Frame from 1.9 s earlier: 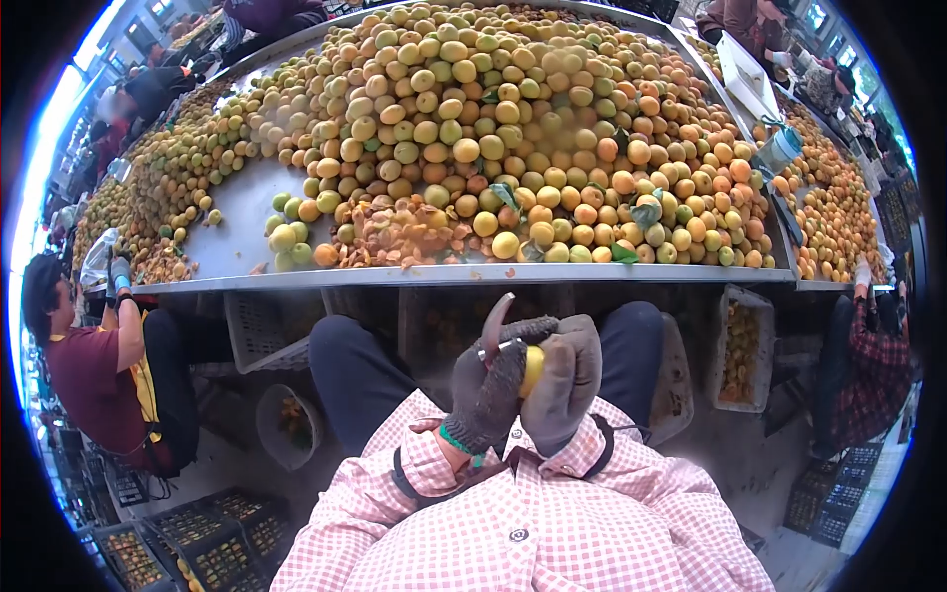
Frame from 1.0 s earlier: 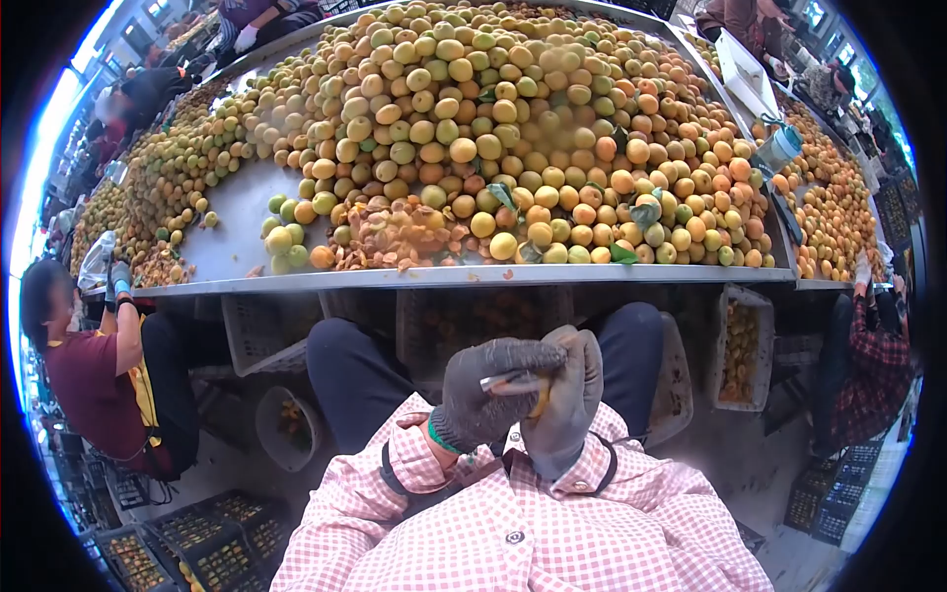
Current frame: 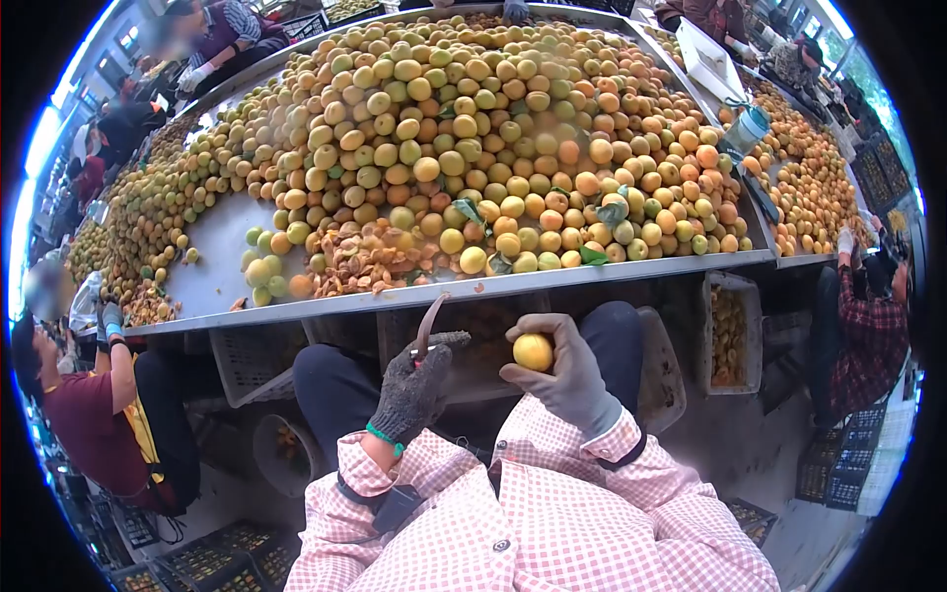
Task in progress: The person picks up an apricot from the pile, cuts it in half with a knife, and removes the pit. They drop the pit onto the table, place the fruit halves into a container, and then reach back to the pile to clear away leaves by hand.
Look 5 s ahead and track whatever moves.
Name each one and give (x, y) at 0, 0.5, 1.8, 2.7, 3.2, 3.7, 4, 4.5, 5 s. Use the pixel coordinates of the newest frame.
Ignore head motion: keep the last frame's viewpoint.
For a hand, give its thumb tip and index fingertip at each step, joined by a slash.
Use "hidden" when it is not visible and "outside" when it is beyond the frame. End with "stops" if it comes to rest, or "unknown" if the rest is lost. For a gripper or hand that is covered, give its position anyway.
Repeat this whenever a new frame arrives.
curved knife with red handle: (422, 340) (478, 392) (479, 366) (505, 381) (457, 328) (399, 312) (385, 320) (387, 329) (370, 332)
yellow apricot: (533, 352) (538, 361) (543, 338) (514, 375) (490, 362) (514, 354) (506, 386) (503, 421) (484, 412)
left hand: (445, 350)/(462, 340) (492, 403)/(493, 381) (490, 383)/(492, 368) (527, 395)/(528, 343) (505, 353)/(493, 330) (425, 313)/(432, 301) (416, 315)/(428, 358) (418, 332)/(454, 317) (399, 325)/(432, 312)
right hand: (512, 366)/(519, 322) (525, 392)/(524, 334) (533, 350)/(532, 312) (487, 372)/(498, 350) (506, 341)/(493, 348) (518, 342)/(509, 329) (500, 363)/(496, 364) (491, 408)/(473, 407) (467, 423)/(463, 395)

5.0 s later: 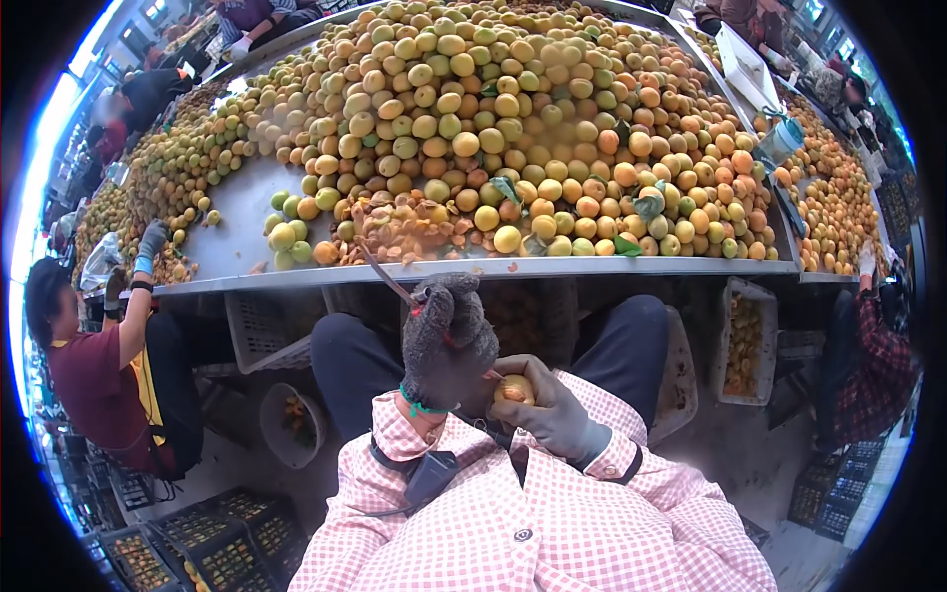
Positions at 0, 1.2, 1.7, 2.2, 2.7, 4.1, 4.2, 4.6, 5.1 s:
curved knife with red handle: (407, 299) (413, 315) (435, 317) (477, 303) (466, 304) (387, 318) (396, 313) (390, 315) (434, 303)
left hand: (438, 294)/(474, 283) (438, 296)/(475, 295) (474, 289)/(496, 294) (530, 297)/(536, 304) (517, 295)/(525, 300) (399, 297)/(409, 303) (411, 297)/(421, 304) (412, 302)/(419, 308) (464, 311)/(466, 316)
right hand: (495, 403)/(492, 374) (509, 398)/(506, 367) (511, 389)/(515, 361) (501, 403)/(507, 372) (512, 392)/(513, 367) (490, 313)/(492, 305) (484, 271)/(486, 259) (529, 228)/(525, 221) (508, 184)/(507, 172)

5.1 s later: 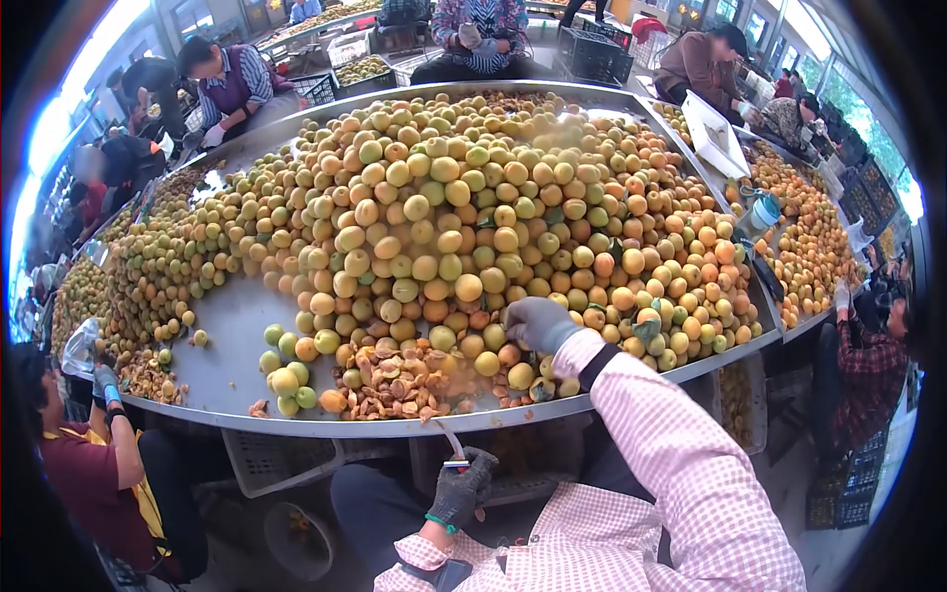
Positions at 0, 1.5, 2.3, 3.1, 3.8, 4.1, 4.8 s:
curved knife with red handle: (457, 454) (493, 460) (492, 461) (497, 462) stops
bunch of green leaves: (506, 318) (516, 384) hidden (660, 320) (658, 321) (648, 311) (687, 295)
left hand: (488, 459)/(489, 463) (519, 470)/(515, 476) (519, 473)/(514, 482) (523, 472)/(512, 487) stops
right hand: (515, 327)/(512, 314) (524, 392)/(530, 373) (664, 302)/(665, 290) (657, 326)/(657, 319) (663, 317)/(660, 305) (646, 310)/(648, 304) (701, 303)/(693, 295)

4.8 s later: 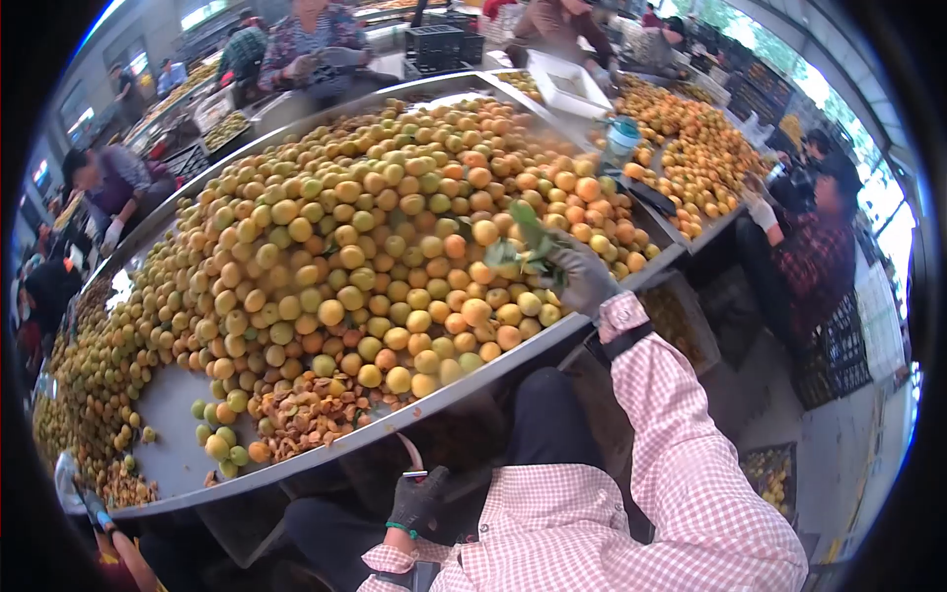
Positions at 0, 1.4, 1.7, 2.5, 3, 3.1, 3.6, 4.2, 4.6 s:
curved knife with red handle: (416, 466) (425, 474) (403, 484) (430, 475) (410, 495) (409, 495) (393, 483) (439, 503) (444, 510)
yellow apricot: hidden hidden hidden hidden (567, 315) (557, 319) (497, 342) (466, 490) (467, 499)
left hand: (446, 472)/(442, 484) (446, 478)/(440, 480) (423, 484)/(418, 486) (455, 477)/(452, 477) (444, 494)/(442, 495) (441, 494)/(438, 494) (426, 480)/(422, 481) (459, 520)/(444, 507) (471, 531)/(452, 515)
right hand: (543, 249)/(532, 245) (626, 463)/(625, 454) (576, 436)/(579, 422) (638, 496)/(641, 490) (581, 346)/(578, 331) (544, 305)/(547, 282) (506, 339)/(478, 321) (453, 517)/(440, 483) (454, 524)/(441, 491)

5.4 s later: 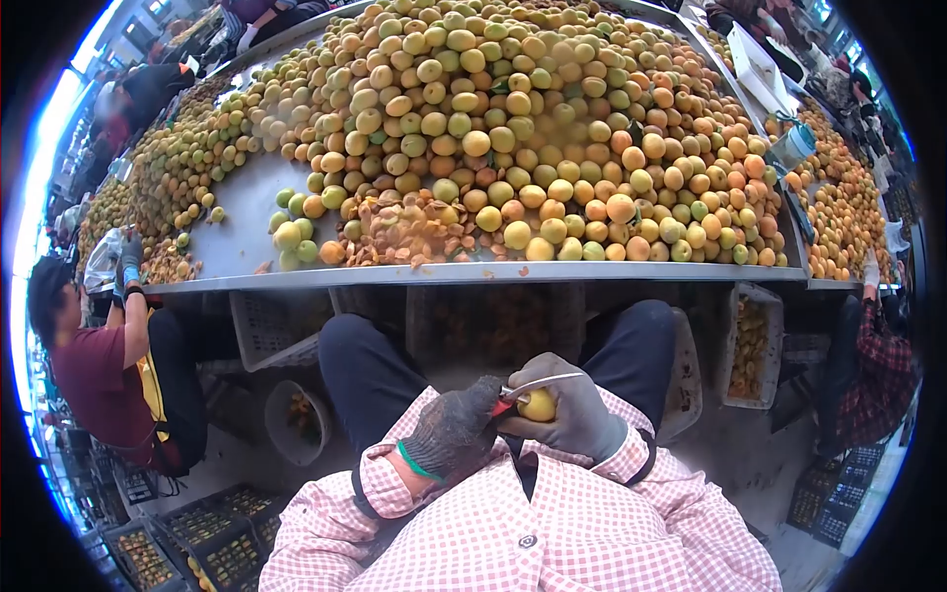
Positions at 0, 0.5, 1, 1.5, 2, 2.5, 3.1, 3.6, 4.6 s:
curved knife with red handle: (515, 394) (534, 344) (514, 383) (515, 398) (525, 359) (521, 368) (494, 358) (522, 366) (520, 343)
yellow apricot: (536, 404) (560, 363) (580, 361) (570, 380) (564, 348) (565, 346) (587, 342) (566, 357) (560, 335)
left hand: (508, 420)/(506, 391) (537, 384)/(527, 344) (517, 406)/(513, 377) (521, 417)/(516, 386) (527, 385)/(520, 353) (534, 387)/(525, 350) (516, 385)/(510, 370) (521, 392)/(517, 368) (510, 361)/(514, 339)
right hand: (505, 428)/(515, 385) (535, 389)/(545, 339) (553, 394)/(563, 341) (543, 415)/(553, 360) (528, 378)/(532, 326) (541, 372)/(536, 326) (585, 359)/(585, 294) (536, 389)/(546, 330) (532, 353)/(554, 305)

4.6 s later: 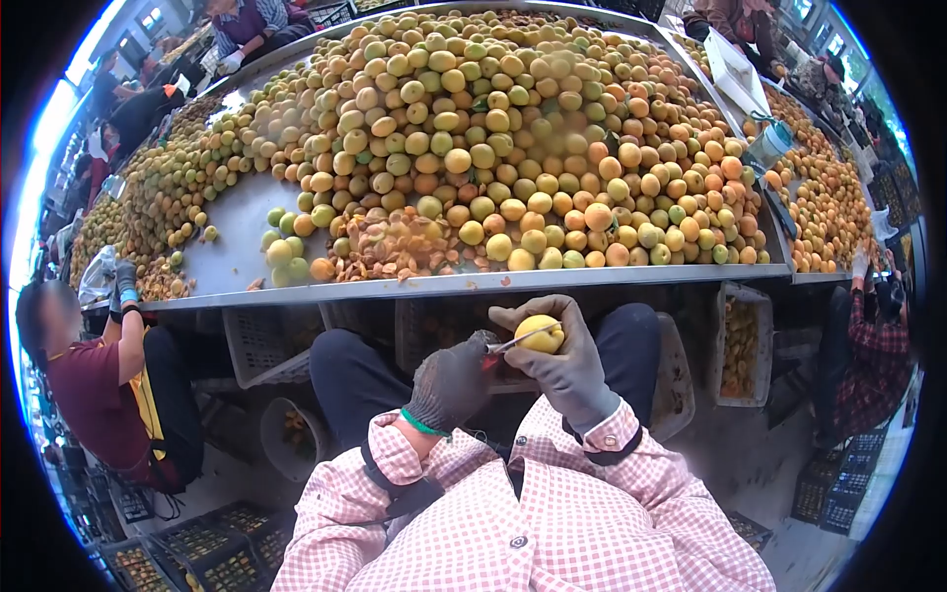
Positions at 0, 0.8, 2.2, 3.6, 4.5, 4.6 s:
curved knife with red handle: (503, 348) (497, 340) (508, 374) (436, 326) (400, 323) (402, 324)
yellow apricot: (539, 336) (531, 316) (533, 371) (495, 430) (506, 396) (507, 396)
left hand: (494, 365)/(496, 344) (491, 356)/(489, 341) (542, 388)/(540, 343) (481, 345)/(495, 343) (440, 324)/(455, 333) (440, 327)/(456, 336)
right hand: (512, 353)/(531, 308) (557, 314)/(523, 283) (533, 339)/(534, 348) (487, 397)/(467, 407) (484, 409)/(490, 378) (486, 406)/(492, 379)

